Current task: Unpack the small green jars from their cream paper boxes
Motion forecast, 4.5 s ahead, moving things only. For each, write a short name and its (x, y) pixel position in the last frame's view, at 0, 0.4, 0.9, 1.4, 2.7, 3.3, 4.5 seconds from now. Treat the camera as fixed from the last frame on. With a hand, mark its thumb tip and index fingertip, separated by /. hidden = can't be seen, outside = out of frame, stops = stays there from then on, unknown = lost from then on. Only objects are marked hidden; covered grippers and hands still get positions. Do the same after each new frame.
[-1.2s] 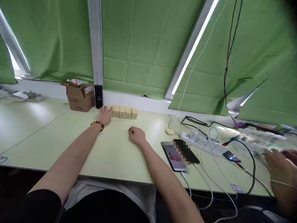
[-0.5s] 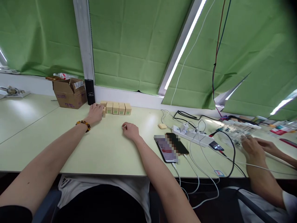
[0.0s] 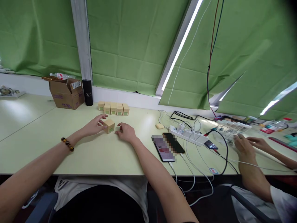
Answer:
cream paper box: (109, 125) (111, 127) (113, 128) (115, 127) (111, 123) (114, 124) (116, 124)
left hand: (106, 126)/(107, 117) (106, 129)/(108, 120) (107, 131)/(110, 123) (107, 129)/(108, 129) (111, 128)/(110, 119) (111, 128)/(113, 122) (109, 130)/(115, 120)
right hand: (117, 132)/(118, 127) (111, 135)/(116, 129) (117, 131)/(119, 126) (125, 128)/(123, 126) (115, 128)/(115, 121) (115, 128)/(116, 117) (127, 120)/(125, 115)

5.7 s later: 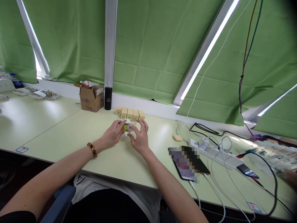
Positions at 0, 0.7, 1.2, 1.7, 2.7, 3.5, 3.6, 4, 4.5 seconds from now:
cream paper box: (126, 127) (127, 128) (122, 121) (120, 123) (125, 126) (134, 120) (132, 121) (130, 123) (129, 124)
small green jar: (126, 128) (131, 129) (139, 128) (136, 132) (134, 135) stops
left hand: (122, 132)/(127, 120) (124, 133)/(130, 123) (120, 127)/(122, 114) (119, 122)/(118, 114) (122, 123)/(124, 119) (132, 128)/(132, 116) (131, 129)/(131, 117) (128, 130)/(128, 119) (127, 131)/(127, 120)
right hand: (130, 133)/(129, 129) (134, 128)/(134, 130) (142, 123)/(143, 127) (138, 129)/(138, 132) (126, 131)/(128, 127) (136, 125)/(135, 122) (135, 125)/(134, 123) (132, 127)/(132, 124) (131, 128)/(131, 125)

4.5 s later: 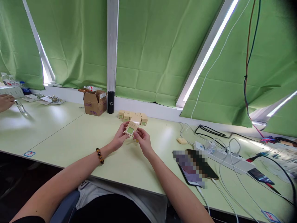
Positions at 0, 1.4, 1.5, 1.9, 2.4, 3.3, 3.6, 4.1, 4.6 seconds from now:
cream paper box: (132, 127) (135, 126) (135, 126) (137, 127) (132, 130) (132, 129) (131, 124) (120, 117) (109, 126)
left hand: (130, 135)/(130, 123) (135, 136)/(132, 124) (135, 137)/(132, 125) (131, 131)/(132, 127) (128, 129)/(126, 129) (126, 129)/(126, 127) (126, 126)/(120, 121) (116, 118)/(114, 116) (107, 124)/(106, 123)
right hand: (134, 131)/(134, 128) (138, 128)/(135, 127) (139, 128)/(135, 127) (139, 128)/(138, 126) (138, 132)/(138, 126) (140, 133)/(143, 124) (138, 132)/(142, 127) (139, 132)/(140, 128) (143, 132)/(143, 129)

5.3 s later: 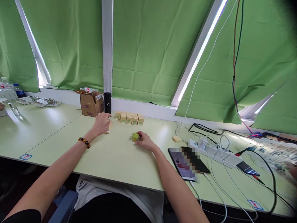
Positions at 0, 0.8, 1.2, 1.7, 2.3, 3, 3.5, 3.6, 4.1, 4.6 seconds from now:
small green jar: (135, 136) (131, 130) (130, 130) (135, 128) (133, 129) (128, 131) (118, 126) (119, 126) stops
clear plastic cover: (134, 139) (130, 133) (129, 133) (137, 129) (134, 132) (130, 134) (134, 129) (135, 130) (135, 130) (138, 127)
left hand: (109, 121)/(111, 118) (128, 130)/(130, 126) (130, 132)/(130, 127) (127, 129)/(129, 128) (127, 128)/(130, 128) (127, 127)/(128, 128) (118, 121)/(118, 124) (119, 123)/(119, 126) stops
right hand: (136, 143)/(137, 135) (131, 133)/(135, 129) (129, 136)/(130, 129) (139, 130)/(136, 128) (132, 132)/(135, 126) (127, 136)/(131, 127) (133, 133)/(137, 126) (133, 134)/(138, 127) (133, 133)/(138, 126) (137, 129)/(141, 124)

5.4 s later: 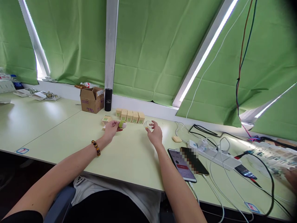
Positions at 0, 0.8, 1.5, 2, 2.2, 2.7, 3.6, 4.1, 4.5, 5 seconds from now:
small green jar: (121, 125) (121, 124) (127, 128) (130, 128) (130, 128) (131, 129) stops
clear plastic cover: (148, 125) (147, 132) stops
white round jar insert: (124, 125) (124, 125) (129, 130) (133, 130) (132, 130) (129, 131) (129, 127) (131, 130) stops
left hand: (120, 121)/(120, 124) (120, 121)/(120, 124) (127, 125)/(125, 128) (127, 128)/(127, 122) (130, 132)/(131, 124) (125, 131)/(131, 127) (127, 130)/(131, 123) (130, 133)/(134, 127) stops
right hand: (147, 128)/(151, 122) (149, 135)/(150, 128) (126, 133)/(131, 128) (132, 134)/(134, 126) (132, 134)/(134, 127) (135, 134)/(132, 128) (133, 131)/(133, 124) (134, 131)/(131, 125) (133, 131)/(130, 125) (134, 128)/(128, 128)

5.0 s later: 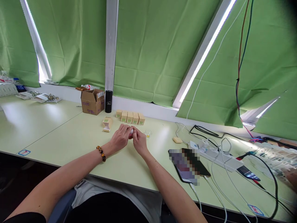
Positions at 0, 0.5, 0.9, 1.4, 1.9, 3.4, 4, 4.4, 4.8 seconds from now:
small green jar: (133, 129) (132, 129) (132, 129) (138, 128) (151, 124) (132, 129) stops
white round jar insert: (131, 131) (128, 129) (128, 127) (119, 121) (136, 126) hidden hidden hidden hidden
left hand: (128, 132)/(134, 129) (128, 131)/(130, 127) (127, 127)/(128, 124) (117, 119)/(119, 118) (136, 127)/(138, 126) (130, 133)/(133, 127) (130, 131)/(131, 123) (129, 130)/(131, 128) (128, 130)/(129, 130)
right hand: (134, 129)/(128, 129) (129, 135)/(131, 126) (131, 132)/(133, 126) (138, 129)/(140, 126) (151, 125)/(153, 123) (130, 133)/(133, 125) stops

